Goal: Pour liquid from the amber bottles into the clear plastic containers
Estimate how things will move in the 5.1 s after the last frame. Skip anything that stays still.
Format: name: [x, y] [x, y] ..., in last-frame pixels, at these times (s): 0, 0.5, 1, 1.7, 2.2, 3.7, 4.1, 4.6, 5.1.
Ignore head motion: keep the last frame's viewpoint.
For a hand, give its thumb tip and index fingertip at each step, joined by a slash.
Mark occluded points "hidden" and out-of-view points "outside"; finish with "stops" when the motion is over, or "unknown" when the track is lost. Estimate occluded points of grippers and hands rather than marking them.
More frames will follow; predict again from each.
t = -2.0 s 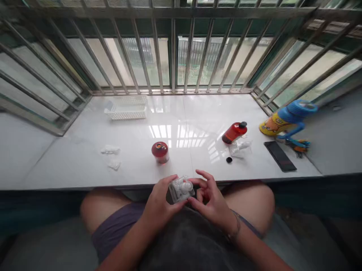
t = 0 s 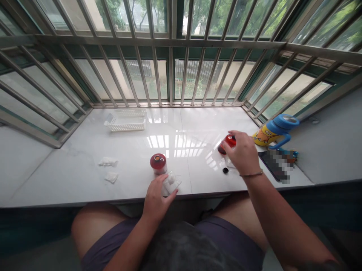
clear square pump bottle: [231, 161] [231, 161] [231, 161] [230, 157] [213, 151] [168, 141] stops
amber bottle: [227, 145] [223, 143] [182, 137] [153, 137] stops
small white tissue scrap: hidden hidden hidden hidden hidden [207, 150] [237, 151] [208, 144] [224, 157]
right hand: [223, 142]/[227, 133] [228, 134]/[228, 127] [183, 129]/[180, 121] [234, 152]/[233, 147] [216, 145]/[215, 142] [211, 157]/[204, 154] [241, 158]/[235, 153] [204, 152]/[205, 147] [227, 164]/[222, 163]

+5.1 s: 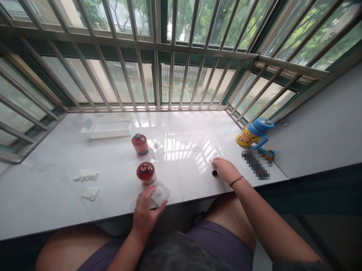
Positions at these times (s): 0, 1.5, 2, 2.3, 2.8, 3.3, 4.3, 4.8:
clear square pump bottle: [159, 194] [167, 192] [198, 163] stops
amber bottle: [147, 173] [147, 173] [147, 173] [147, 173] [157, 177] [168, 184] stops
black screw cap: [215, 173] [209, 174] [214, 182] [208, 183] [181, 187] [169, 181] stops
small white tissue scrap: [213, 160] [224, 146] stops
left hand: [163, 198]/[157, 188] [167, 199]/[160, 184] [196, 174]/[191, 158] [171, 185]/[169, 178] [165, 180]/[155, 166] [174, 187]/[169, 173] [177, 187]/[169, 173] [172, 185]/[167, 171]
right hand: [216, 167]/[211, 166] [206, 174]/[206, 170] [212, 184]/[213, 178] [207, 185]/[205, 178] [180, 191]/[178, 185] [172, 186]/[167, 181] [172, 189]/[173, 172] [171, 184]/[171, 183]

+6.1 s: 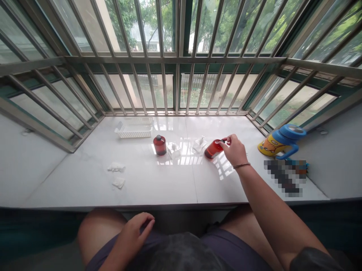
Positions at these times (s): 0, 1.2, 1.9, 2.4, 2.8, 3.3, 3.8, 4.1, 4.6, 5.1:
clear square pump bottle: [174, 150] [179, 154] [185, 187] [183, 185] stops
amber bottle: [214, 149] [230, 150] stops
black screw cap: [223, 142] [236, 143] stops
left hand: [153, 220]/[154, 222] [180, 158]/[179, 150] [180, 192]/[183, 180] [181, 191]/[180, 175] [182, 191]/[179, 175] [180, 191]/[179, 175] [172, 194]/[171, 180] [127, 188]/[124, 180] [122, 173]/[122, 167] [125, 169]/[125, 166]
right hand: [220, 142]/[227, 142] [214, 197]/[214, 197] [183, 186]/[188, 174] [182, 182]/[188, 172] [182, 182]/[187, 173] [182, 182]/[186, 177] [181, 184]/[187, 181] stops

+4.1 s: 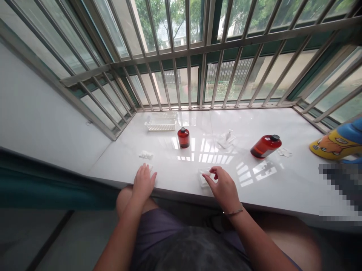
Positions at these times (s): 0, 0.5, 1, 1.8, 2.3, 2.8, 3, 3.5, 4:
clear square pump bottle: [206, 179] [205, 177] [205, 178] [216, 181] [253, 186] [260, 188] [263, 191] [265, 192] [250, 187]
crumpled white tissue: [145, 155] [147, 154] [150, 155] [164, 156] [173, 156] [195, 160] [217, 170] [181, 161] [151, 154]
left hand: [155, 172]/[152, 165] [150, 160]/[150, 155] [152, 156]/[152, 154] [166, 156]/[166, 158] [172, 160]/[174, 160] [193, 162]/[194, 165] [212, 171]/[214, 175] [182, 152]/[182, 153] [148, 152]/[147, 152]
right hand: [205, 174]/[210, 173] [205, 174]/[211, 173] [205, 174]/[210, 173] [218, 178]/[224, 177] [258, 184]/[271, 185] [264, 186]/[277, 187] [268, 190]/[281, 191] [270, 191]/[284, 192] [254, 186]/[263, 185]

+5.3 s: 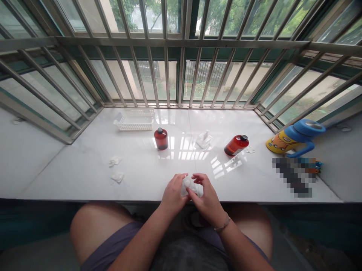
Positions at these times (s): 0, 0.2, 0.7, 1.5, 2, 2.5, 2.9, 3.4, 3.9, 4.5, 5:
white pump head with tube: [188, 182] [187, 184] [188, 184] [187, 184] [187, 184] [187, 183] [187, 183] [190, 184] [193, 182] [208, 176] [259, 157]
right hand: [191, 188]/[193, 176] [189, 194]/[193, 176] [189, 195]/[195, 174] [183, 197]/[195, 175] [185, 195]/[197, 175] [186, 195]/[197, 177] [187, 193]/[197, 177] [187, 191]/[197, 174] [193, 188]/[205, 172] [207, 179]/[219, 166] [254, 158]/[272, 150]

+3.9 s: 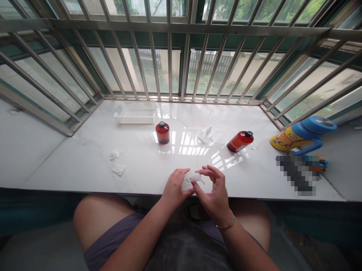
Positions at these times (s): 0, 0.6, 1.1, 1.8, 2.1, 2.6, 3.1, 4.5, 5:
clear square pump bottle: [188, 183] [189, 182] [189, 182] [188, 181] [189, 182] [194, 175] [202, 163] stops
amber bottle: [162, 132] [162, 132] [162, 132] [162, 132] [162, 132] [162, 132] [162, 132] [183, 183] [187, 186]
white pump head with tube: [195, 178] [211, 172] [263, 154] [257, 149] stops
left hand: [192, 187]/[191, 171] [196, 189]/[190, 171] [194, 188]/[190, 170] [193, 188]/[190, 170] [194, 189]/[190, 171] [199, 182]/[193, 164] [208, 175]/[198, 144] [190, 189]/[181, 173] [188, 187]/[184, 176]
right hand: [195, 183]/[208, 167] [210, 174]/[223, 162] [258, 155]/[277, 147] [260, 150]/[265, 147] [240, 148]/[248, 145] [173, 142]/[172, 135] [205, 150]/[204, 145] [190, 186]/[190, 179] [190, 187]/[190, 184]

